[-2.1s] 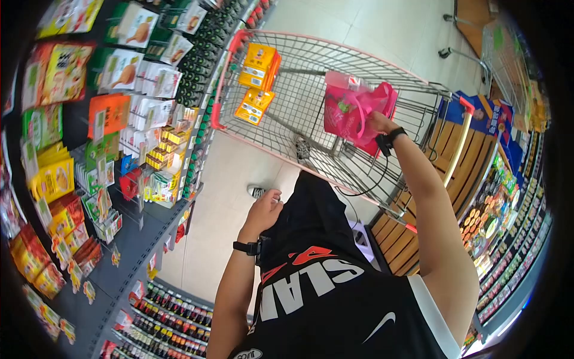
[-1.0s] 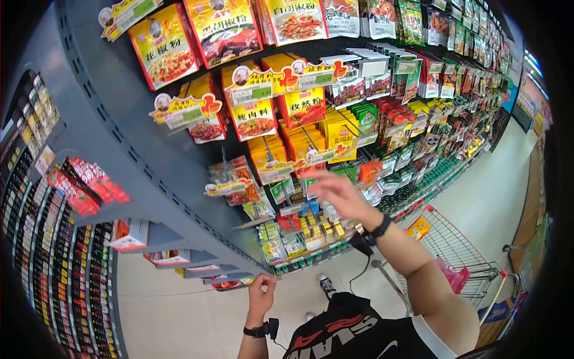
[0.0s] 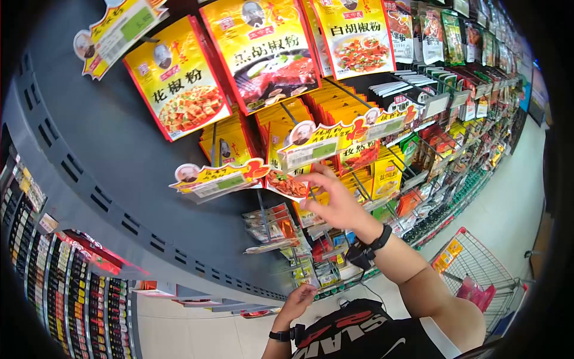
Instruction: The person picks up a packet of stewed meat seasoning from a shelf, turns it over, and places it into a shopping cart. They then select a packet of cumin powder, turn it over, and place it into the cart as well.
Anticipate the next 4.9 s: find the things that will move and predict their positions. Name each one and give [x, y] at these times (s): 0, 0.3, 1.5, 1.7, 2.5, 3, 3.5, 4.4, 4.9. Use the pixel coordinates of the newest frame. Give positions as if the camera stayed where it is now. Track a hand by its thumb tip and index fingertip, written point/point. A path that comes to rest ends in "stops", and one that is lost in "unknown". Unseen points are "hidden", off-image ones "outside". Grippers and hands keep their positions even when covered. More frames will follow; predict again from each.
yellow stewed meat seasoning packet: [291, 173] [277, 195] [462, 313] [481, 309] [486, 257] [477, 243] [472, 258] [439, 277] [434, 273]
left hand: [314, 293]/[316, 291] [305, 304]/[307, 302] [449, 323]/[450, 303] [470, 323]/[471, 305] [474, 270]/[478, 258] [467, 255]/[467, 247] [465, 264]/[466, 257] [439, 261]/[435, 256] [442, 260]/[435, 256]
right hand: [303, 205]/[300, 179] [310, 204]/[307, 194] [458, 327]/[453, 325] [466, 326]/[465, 320] [477, 277]/[477, 271] [472, 257]/[468, 257] [470, 266]/[467, 264] [439, 282]/[436, 283] [435, 281]/[433, 280]

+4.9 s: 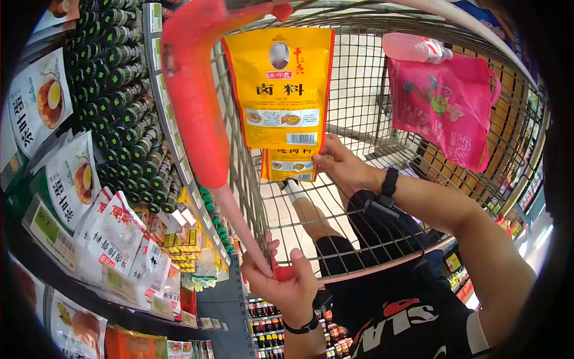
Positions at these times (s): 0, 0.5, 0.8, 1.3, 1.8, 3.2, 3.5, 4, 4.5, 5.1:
yellow stewed meat seasoning packet: [292, 157] [294, 145] stops
left hand: [295, 249]/[255, 244] [291, 243]/[256, 238] [301, 249]/[268, 246] [303, 338]/[293, 334] [320, 351]/[315, 349] outside outside outside outside outside
right hand: [315, 156]/[305, 144] [320, 155]/[311, 142] [359, 153]/[354, 152] [378, 295]/[377, 293] outside outside outside outside outside outside

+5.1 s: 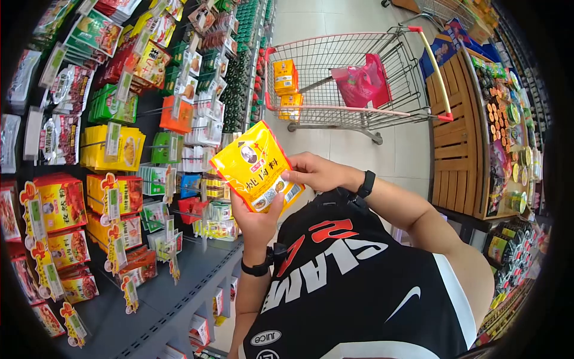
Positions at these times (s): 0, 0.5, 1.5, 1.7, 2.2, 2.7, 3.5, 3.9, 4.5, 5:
yellow stewed meat seasoning packet: [257, 170] [283, 114] [293, 64] [312, 81] [291, 109] stops
yellow stewed meat seasoning packet: hidden hidden hidden hidden hidden hidden [71, 249] [71, 249] [73, 257] [75, 269]
left hand: [280, 193]/[247, 172] [299, 135]/[276, 115] [274, 74]/[269, 63] [272, 72]/[265, 64] [293, 84]/[285, 80] [285, 96]/[280, 92] [248, 195]/[242, 191] [227, 256]/[221, 253] [233, 299]/[232, 299] [232, 290]/[229, 289]
right hand: [283, 176]/[278, 180] [308, 122]/[298, 125] [302, 66]/[303, 65] [318, 83]/[318, 83] [296, 108]/[296, 112] [292, 108]/[290, 109] [249, 81]/[249, 83] [96, 254]/[91, 254] [82, 272]/[75, 253] [75, 276]/[73, 276]

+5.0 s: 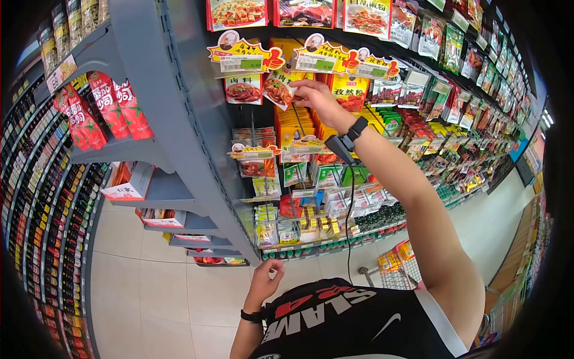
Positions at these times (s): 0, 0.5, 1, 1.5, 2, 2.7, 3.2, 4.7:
yellow stewed meat seasoning packet: [283, 85] [300, 86] [322, 109] [288, 227] [289, 254] [289, 242] [302, 246] [422, 228]
left hand: [283, 268]/[280, 265] [284, 272]/[282, 268] [293, 269]/[290, 264] [292, 265]/[292, 257] [301, 269]/[285, 243] [289, 261]/[274, 245] [301, 264]/[299, 259] [410, 242]/[407, 236]
right hand: [298, 91]/[290, 86] [312, 92]/[313, 88] [339, 114]/[342, 109] [310, 234]/[308, 224] [302, 260]/[294, 251] [306, 254]/[299, 249] [315, 250]/[309, 245] [424, 241]/[421, 234]

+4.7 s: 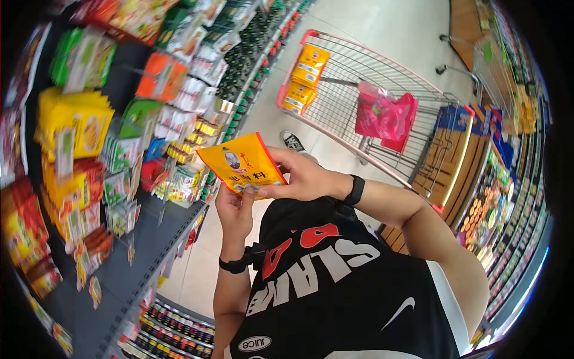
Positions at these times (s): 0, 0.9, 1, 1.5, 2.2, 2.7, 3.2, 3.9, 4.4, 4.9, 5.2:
yellow stewed meat seasoning packet: [242, 166] [307, 105] [305, 103] [306, 101] [303, 105] [297, 103] [297, 98] stops
left hand: [250, 184]/[241, 171] [287, 123]/[284, 119] [285, 123]/[283, 120] [284, 124]/[282, 121] [283, 123]/[281, 120] [283, 125]/[281, 123] [283, 129]/[281, 126] [280, 128]/[277, 126] [204, 178]/[211, 178] [159, 253]/[159, 250] [155, 265]/[155, 262]
right hand: [262, 192]/[253, 167] [312, 101]/[310, 103] [310, 100]/[310, 101] [310, 99]/[310, 99] [306, 103]/[306, 102] [303, 106]/[310, 106] [299, 93]/[300, 95] [319, 96]/[320, 103] [201, 122]/[208, 136] [69, 302]/[51, 290] [67, 295]/[49, 274]

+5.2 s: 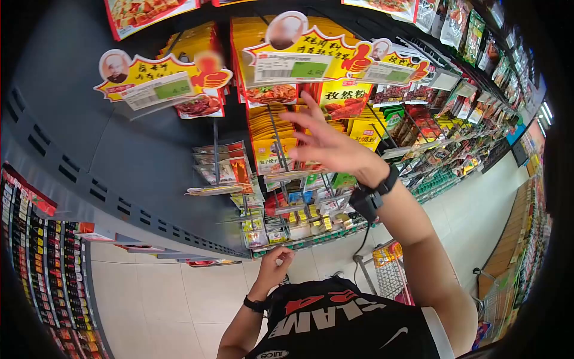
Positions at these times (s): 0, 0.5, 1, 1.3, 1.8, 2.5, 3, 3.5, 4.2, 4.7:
yellow stewed meat seasoning packet: [271, 90] [254, 88] [277, 104] [302, 139] [307, 258] [370, 225] [396, 227] [417, 233] [413, 268] [397, 252]
left hand: [292, 255]/[292, 253] [279, 253]/[279, 250] [273, 252]/[273, 251] [283, 247]/[283, 246] [316, 237]/[335, 224] [374, 243]/[366, 214] [403, 247]/[397, 222] [420, 245]/[415, 226] [425, 260]/[425, 253] [427, 260]/[426, 255]
right hand: [291, 151]/[285, 113] [264, 117]/[265, 93] [289, 120]/[286, 93] [330, 172]/[329, 130] [337, 266]/[327, 250] [390, 239]/[384, 232] [410, 239]/[404, 228] [430, 244]/[426, 237] [412, 270]/[416, 267] [399, 261]/[400, 257]

